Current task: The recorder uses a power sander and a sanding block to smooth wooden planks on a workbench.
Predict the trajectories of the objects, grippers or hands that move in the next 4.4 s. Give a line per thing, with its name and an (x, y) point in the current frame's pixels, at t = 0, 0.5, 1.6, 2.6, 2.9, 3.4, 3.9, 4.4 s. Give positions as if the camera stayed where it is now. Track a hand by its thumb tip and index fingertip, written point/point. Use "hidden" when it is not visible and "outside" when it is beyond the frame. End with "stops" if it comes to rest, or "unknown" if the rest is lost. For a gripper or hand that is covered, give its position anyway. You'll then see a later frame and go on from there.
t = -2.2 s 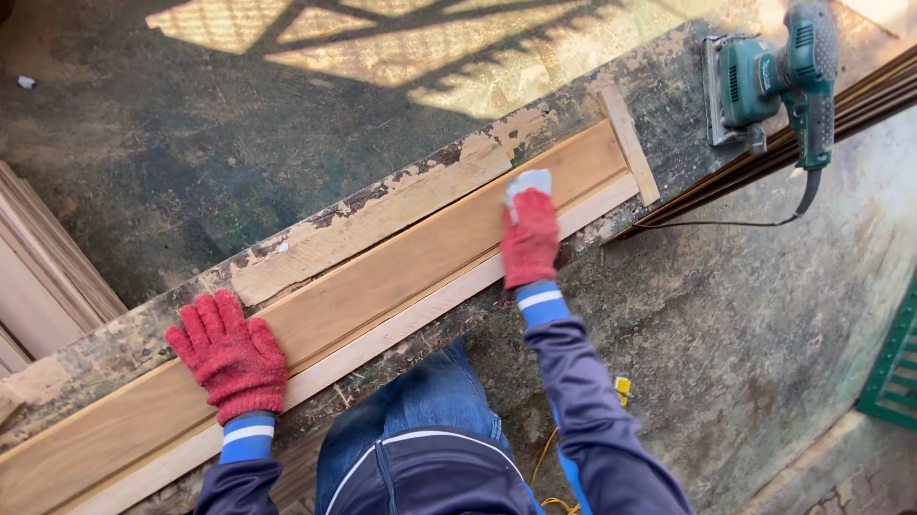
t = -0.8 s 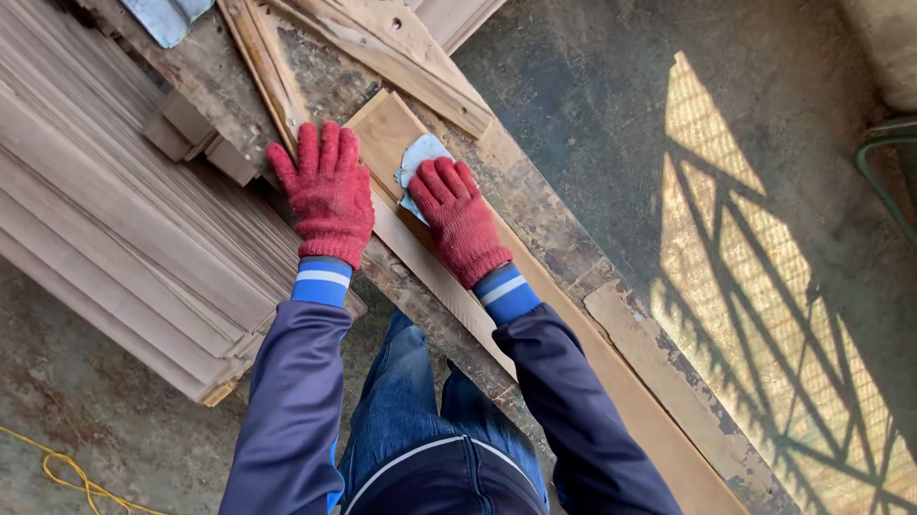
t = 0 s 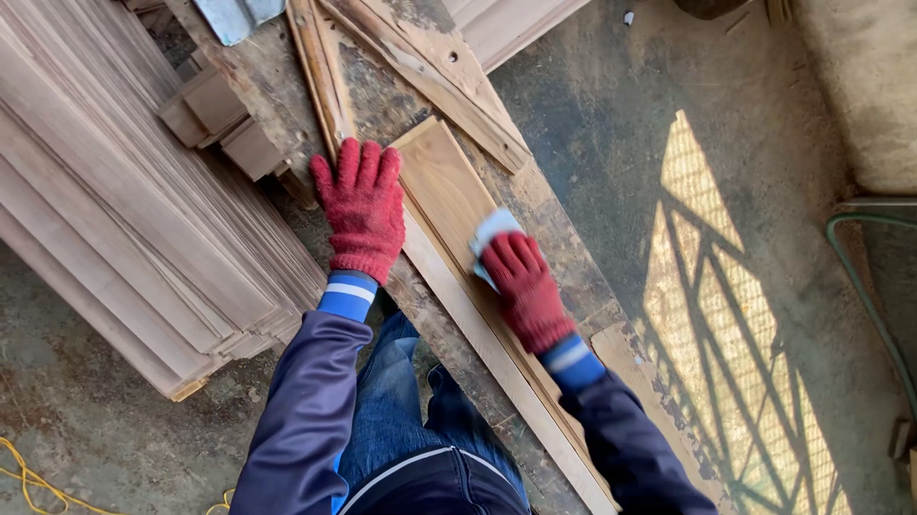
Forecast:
long tan wooden plank: (562, 358) (552, 356) (526, 338) (533, 346) (525, 334) (539, 341) (538, 339) (546, 344)
folded light blue sandpaper pad: (496, 237) (528, 317) (441, 224) (487, 288) (422, 171) (494, 306) (437, 194) (515, 298)
left hand: (400, 186)/(394, 150) (389, 170)/(375, 130) (387, 182)/(362, 130) (385, 178)/(364, 126) (386, 178)/(363, 125) (384, 177)/(362, 125) (381, 169)/(368, 127) (385, 172)/(370, 128)
right hand: (478, 270)/(478, 248) (523, 340)/(512, 329) (439, 251)/(428, 241) (488, 314)/(472, 297) (411, 200)/(403, 188) (496, 332)/(482, 317) (425, 227)/(421, 211) (512, 316)/(494, 304)

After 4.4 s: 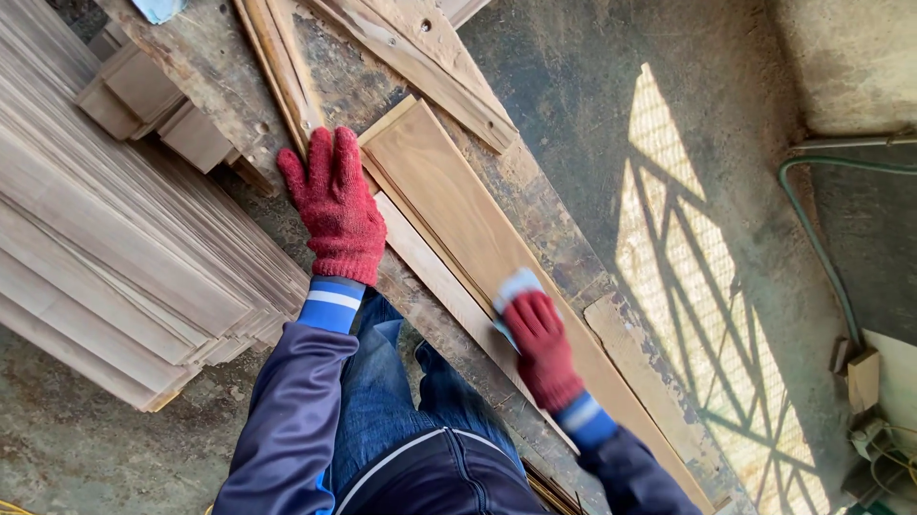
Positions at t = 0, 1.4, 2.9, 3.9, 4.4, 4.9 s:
long tan wooden plank: (556, 343) (621, 440) (657, 428) (667, 440) (636, 409) (655, 436)
folded light blue sandpaper pad: (517, 296) (627, 448) (597, 329) (600, 251) (648, 417) (487, 238)
left hand: (367, 175)/(349, 132) (343, 201)/(353, 81) (426, 10)/(538, 112) (393, 10)/(453, 67) (415, 121)/(447, 74) (391, 208)/(436, 94)
right hand: (516, 315)/(497, 304) (581, 444)/(612, 435) (522, 345)/(592, 325) (517, 260)/(572, 235) (604, 412)/(637, 404) (395, 281)/(459, 236)

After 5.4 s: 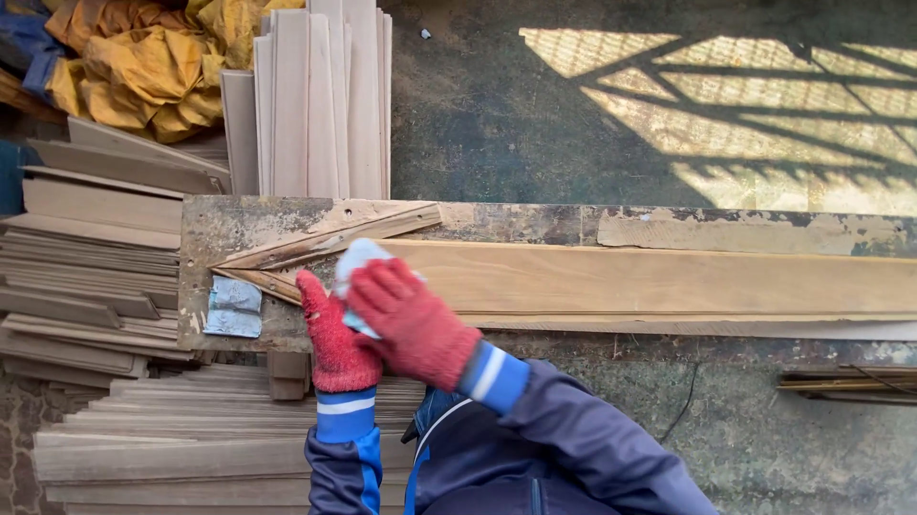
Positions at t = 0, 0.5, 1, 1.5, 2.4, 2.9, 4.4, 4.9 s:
long tan wooden plank: (645, 283) (642, 296) (656, 291) (642, 286) (647, 282) (637, 284) (556, 293) (558, 297)
folded light blue sandpaper pad: (362, 272) (726, 301) (626, 295) (619, 279) (487, 279) (440, 284) (442, 295) (383, 299)
left hand: (298, 274)/(352, 255) (378, 310)/(370, 295) (407, 276)/(385, 262) (407, 274)/(383, 257) (407, 275)/(382, 257) (404, 276)/(379, 258) (376, 323)/(385, 341) (372, 322)/(381, 341)
right hand: (343, 337)/(341, 286) (702, 324)/(710, 305) (601, 322)/(605, 303) (597, 303)/(606, 285) (474, 306)/(473, 281) (426, 327)/(424, 294) (449, 332)/(439, 311) (388, 339)/(384, 316)

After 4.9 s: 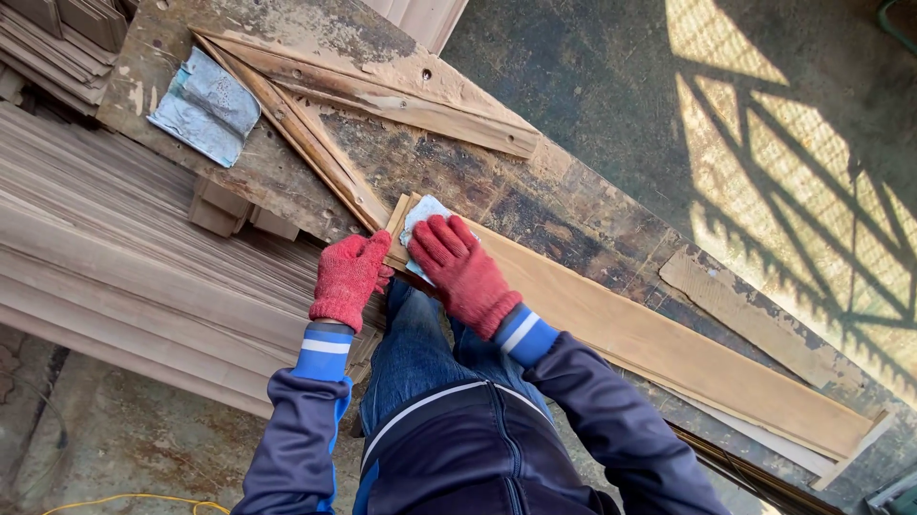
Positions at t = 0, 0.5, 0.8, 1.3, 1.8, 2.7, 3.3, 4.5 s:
long tan wooden plank: (623, 332) (615, 327) (618, 329) (618, 328) (614, 328) (617, 332) (632, 334) (664, 342)
folded light blue sandpaper pad: (426, 223) (453, 257) (489, 273) (443, 252) (412, 236) (442, 250) (542, 277) (598, 323)
right hand: (410, 274)/(415, 243) (436, 303)/(435, 272) (476, 318)/(476, 291) (442, 301)/(431, 272) (397, 278)/(400, 256) (432, 289)/(429, 268) (513, 305)/(518, 277) (567, 352)/(583, 321)

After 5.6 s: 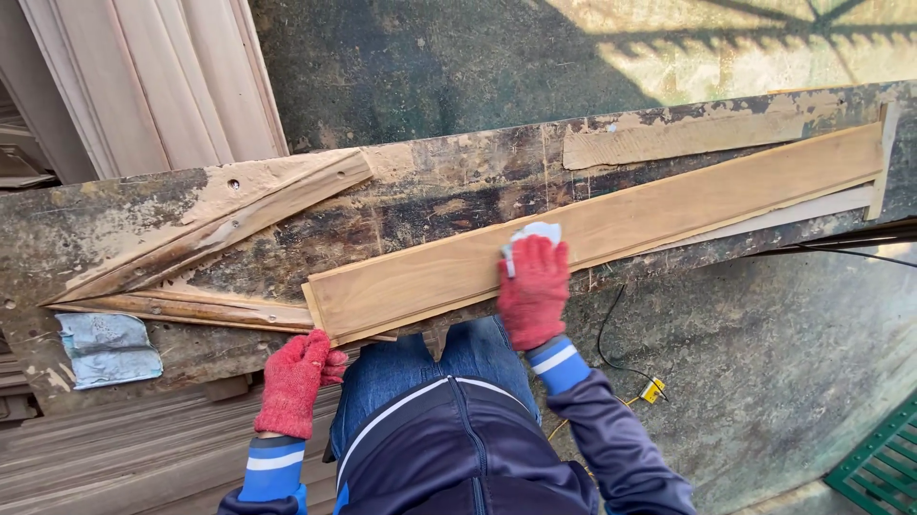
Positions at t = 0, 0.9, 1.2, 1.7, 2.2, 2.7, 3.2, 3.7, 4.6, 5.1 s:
long tan wooden plank: (602, 229) (601, 220) (590, 232) (596, 230) (593, 230) (604, 224) (637, 225) (645, 221) (629, 224) (625, 228)
folded light blue sandpaper pad: (533, 239) (581, 226) (430, 285) (530, 265) (543, 255) (390, 269) (548, 229) (689, 195) (509, 240) (682, 189)
left hand: (321, 339)/(329, 340) (322, 333)/(330, 345) (323, 331)/(331, 344) (321, 333)/(328, 343) (321, 334)/(330, 346) (322, 336)/(329, 345) (413, 246)/(371, 219) (435, 235)/(390, 211) (423, 241)/(375, 220) (423, 239)/(374, 219)
right hand: (500, 257)/(518, 242) (555, 249)/(564, 231) (420, 312)/(415, 298) (507, 297)/(513, 280) (536, 284)/(535, 269) (396, 292)/(381, 285) (526, 249)/(524, 232) (657, 208)/(671, 194) (523, 280)/(501, 253) (658, 215)/(661, 207)

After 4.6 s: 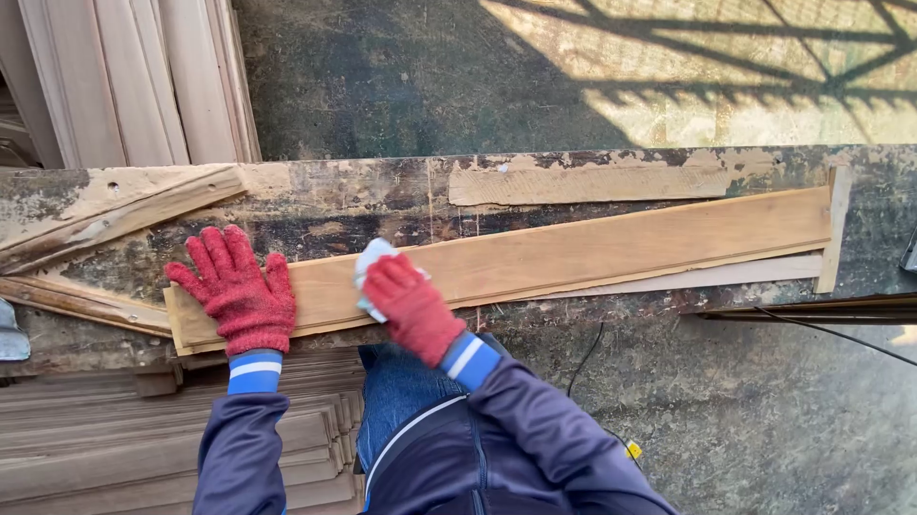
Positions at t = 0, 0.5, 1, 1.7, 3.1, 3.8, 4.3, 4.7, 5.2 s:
long tan wooden plank: (509, 265) (491, 267) (484, 268) (485, 264) (418, 269) (446, 276) (374, 270) (372, 263) (295, 307)
folded light blue sandpaper pad: (375, 266) (566, 234) (487, 251) (490, 272) (295, 274) (597, 248) (494, 247) (473, 244) (172, 298)
left hand: (278, 257)/(231, 231) (273, 254)/(224, 229) (274, 251)/(232, 225) (275, 250)/(237, 223) (259, 255)/(215, 230) (276, 301)/(215, 335) (225, 328)/(212, 336) (450, 325)/(448, 316) unknown
right hand: (389, 309)/(362, 279) (542, 258)/(547, 251) (483, 288)/(475, 273) (500, 317)/(472, 281) (317, 297)/(292, 299) (615, 261)/(592, 268) (512, 274)/(490, 270) (494, 272)/(471, 266) (194, 317)/(183, 318)

